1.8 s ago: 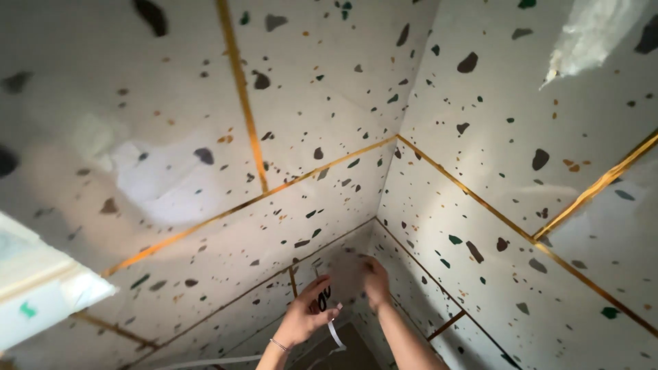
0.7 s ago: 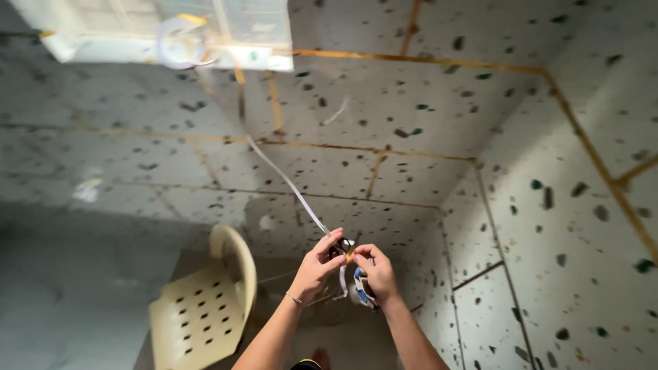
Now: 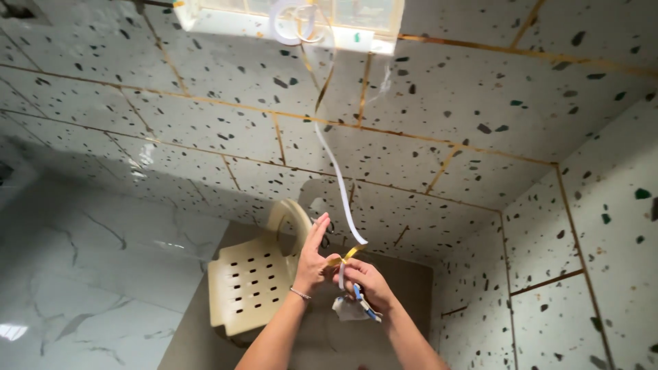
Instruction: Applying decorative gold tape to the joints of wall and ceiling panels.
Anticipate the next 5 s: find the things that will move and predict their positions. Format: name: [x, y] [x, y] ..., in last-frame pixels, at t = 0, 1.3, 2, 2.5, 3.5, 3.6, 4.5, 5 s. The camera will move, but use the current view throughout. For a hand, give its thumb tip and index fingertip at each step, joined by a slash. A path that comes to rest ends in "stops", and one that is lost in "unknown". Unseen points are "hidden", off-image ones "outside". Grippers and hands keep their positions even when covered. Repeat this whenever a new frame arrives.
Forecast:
small black-handled scissors: [325, 236] [176, 266] [224, 240] [267, 222] [292, 229] [297, 234] [216, 262] [91, 280]
gray cloth with blue-patterned edge: [355, 305] [251, 309] [286, 277] [328, 273] [350, 276] [350, 276] [250, 291] [125, 296]
gold tape strip with white backing: [349, 256] [222, 280] [258, 255] [299, 238] [344, 238] [358, 228] [241, 240] [124, 246]
left hand: [343, 257]/[328, 218] [201, 288]/[178, 251] [246, 256]/[224, 226] [289, 239]/[267, 207] [311, 235]/[302, 221] [310, 235]/[305, 225] [220, 247]/[232, 249] [86, 261]/[107, 264]
right hand: [347, 268]/[337, 270] [231, 272]/[222, 271] [277, 242]/[270, 239] [315, 235]/[306, 228] [355, 226]/[345, 228] [356, 227]/[345, 228] [236, 244]/[227, 253] [107, 258]/[108, 268]

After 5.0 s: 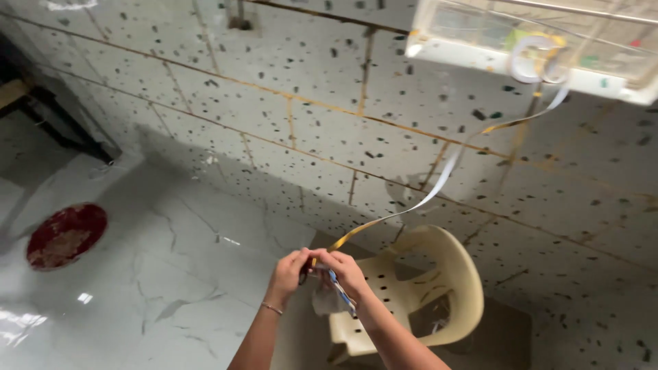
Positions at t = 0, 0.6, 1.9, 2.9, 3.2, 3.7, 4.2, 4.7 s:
small black-handled scissors: [304, 271] [169, 239] [27, 84] [68, 115] [49, 129] [8, 154] outside [8, 142]
gray cloth with blue-patterned edge: [332, 296] [216, 244] [72, 123] [68, 159] [57, 150] [26, 211] outside [14, 208]
gold tape strip with white backing: [335, 246] [194, 214] [93, 100] [85, 127] [53, 139] [27, 176] [11, 203] [24, 166]
left hand: [305, 252]/[316, 259] [174, 228]/[182, 225] [32, 85]/[35, 81] [59, 121]/[68, 126] [39, 137]/[46, 140] outside/[3, 166] outside [5, 151]/[4, 150]
right hand: [322, 255]/[314, 263] [201, 205]/[195, 210] [68, 96]/[66, 107] [90, 135]/[107, 136] [80, 124]/[90, 128] [55, 184]/[60, 184] [28, 228]/[32, 227] [39, 187]/[41, 187]

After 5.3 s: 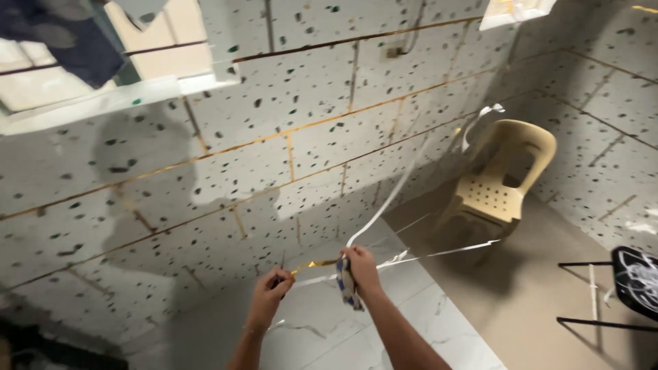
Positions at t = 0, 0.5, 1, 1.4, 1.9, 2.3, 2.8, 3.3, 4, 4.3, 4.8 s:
small black-handled scissors: [277, 280] [265, 278] [279, 238] [282, 214] [277, 201] [288, 192] [349, 212] [392, 219] [495, 246] [510, 239] [543, 219]
gray cloth with blue-patterned edge: [349, 284] [331, 255] [340, 231] [336, 232] [344, 231] [368, 224] [376, 253] [420, 264] [525, 297] [545, 296] [573, 282]
gold tape strip with white backing: [314, 265] [294, 244] [284, 215] [293, 207] [290, 191] [347, 189] [368, 212] [413, 224] [515, 257] [528, 250] [560, 233]
left hand: [290, 282]/[289, 284] [274, 266]/[276, 268] [282, 226]/[284, 228] [284, 199]/[285, 201] [275, 183]/[276, 187] [299, 187]/[299, 183] [366, 213]/[367, 209] [405, 220]/[408, 223] [513, 255]/[512, 253] [523, 243]/[524, 240] [557, 228]/[561, 222]
right hand: [346, 248]/[342, 253] [325, 214]/[323, 222] [316, 196]/[309, 206] [309, 213]/[300, 210] [328, 204]/[327, 208] [354, 190]/[351, 193] [373, 219]/[370, 216] [420, 228]/[418, 226] [527, 257]/[519, 254] [547, 257]/[539, 255] [575, 247]/[574, 242]

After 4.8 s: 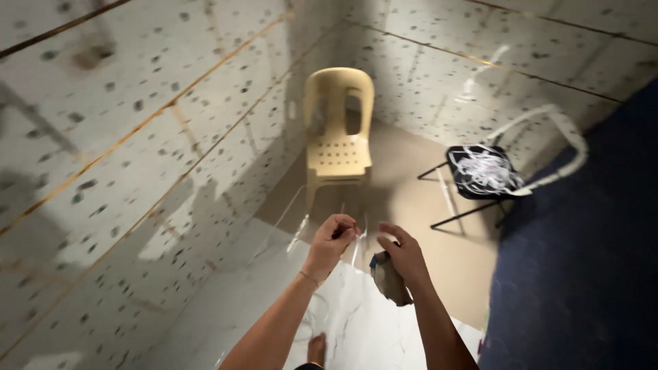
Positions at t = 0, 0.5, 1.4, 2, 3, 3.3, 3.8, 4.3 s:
small black-handled scissors: [338, 230] [379, 185] [465, 107] [474, 73] [450, 88] [455, 84] [465, 80] [432, 108]
gray cloth with blue-patterned edge: [390, 279] [398, 225] [488, 132] [516, 98] [518, 163] [522, 166] [520, 183] [496, 239]
gold tape strip with white backing: [358, 238] [395, 184] [480, 105] [500, 69] [465, 87] [467, 85] [478, 80] [445, 108]
black folding chair with white backrest frame: [483, 172] [483, 172] [483, 172] [483, 172] [446, 167] [449, 167] [459, 171] [472, 212]
left hand: [354, 232]/[354, 226] [391, 189]/[395, 180] [478, 109]/[476, 106] [487, 74]/[483, 75] [459, 91]/[457, 91] [463, 87]/[462, 87] [473, 83]/[472, 83] [442, 108]/[440, 109]
right hand: [379, 238]/[378, 229] [396, 188]/[396, 186] [489, 104]/[487, 103] [519, 72]/[515, 71] [528, 146]/[537, 150] [531, 147]/[533, 155] [537, 166]/[541, 174] [520, 227]/[522, 238]

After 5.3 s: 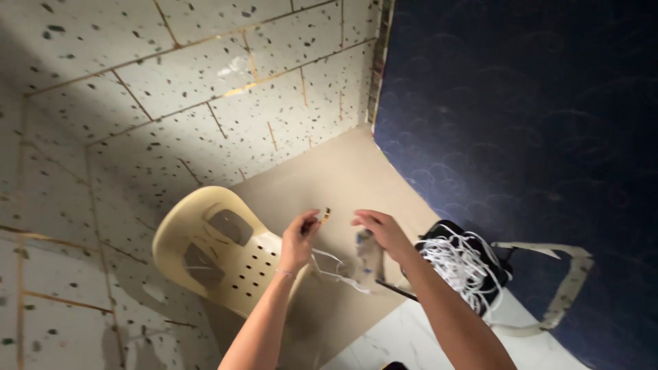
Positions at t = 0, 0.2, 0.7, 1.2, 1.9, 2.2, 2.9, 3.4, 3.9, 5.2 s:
small black-handled scissors: [304, 228] [291, 207] [293, 136] [290, 99] [298, 51] [289, 60] [294, 73] [292, 85] [288, 92] [311, 97]
gray cloth with blue-patterned edge: [368, 257] [335, 228] [330, 147] [341, 93] [319, 51] [317, 62] [302, 15] [292, 29] [307, 39] [331, 41]
gold tape strip with white backing: [325, 217] [309, 198] [316, 122] [321, 84] [309, 38] [297, 62] [298, 62] [300, 83] [297, 94] [322, 100]
left hand: [317, 225]/[315, 214] [303, 205]/[303, 192] [304, 135]/[303, 128] [301, 94]/[302, 94] [308, 47]/[309, 46] [297, 56]/[297, 59] [299, 70]/[298, 69] [298, 79]/[298, 79] [294, 87]/[294, 87] [316, 95]/[316, 97]
right hand: [361, 216]/[355, 215] [325, 183]/[315, 192] [323, 118]/[323, 119] [337, 68]/[337, 70] [310, 31]/[310, 33] [313, 43]/[313, 45] [295, 24]/[292, 20] [288, 39]/[281, 35] [300, 44]/[300, 41] [325, 42]/[325, 37]

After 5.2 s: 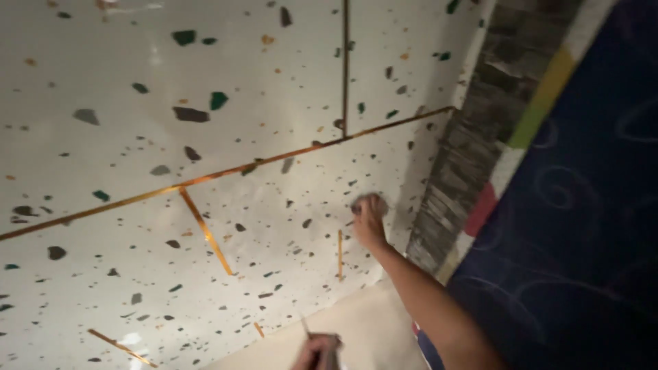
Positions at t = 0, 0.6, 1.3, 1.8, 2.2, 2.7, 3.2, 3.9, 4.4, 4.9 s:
small black-handled scissors: [311, 339] [312, 296] [296, 296] [307, 304] [301, 309] [254, 335] [221, 360] [199, 367] outside outside
gray cloth with blue-patterned edge: [369, 205] [402, 184] [439, 131] [412, 169] [368, 220] [327, 230] [276, 276] [237, 275] [182, 220] [142, 226]
gold tape strip with white backing: [339, 351] [330, 311] [316, 291] [325, 286] [318, 287] [264, 305] [227, 338] [205, 346] [185, 354] outside
left hand: [324, 337]/[325, 339] [330, 297]/[328, 297] [314, 299]/[313, 300] [324, 302]/[324, 301] [317, 303]/[316, 303] [265, 324]/[267, 323] [230, 342]/[232, 339] [209, 353]/[211, 351] [189, 355]/[192, 352] outside
right hand: [357, 204]/[358, 196] [389, 184]/[402, 176] [442, 121]/[455, 119] [380, 186]/[387, 177] [357, 226]/[357, 221] [314, 240]/[310, 232] [265, 280]/[260, 282] [226, 284]/[219, 287] [158, 237]/[168, 240] [129, 252]/[116, 247]

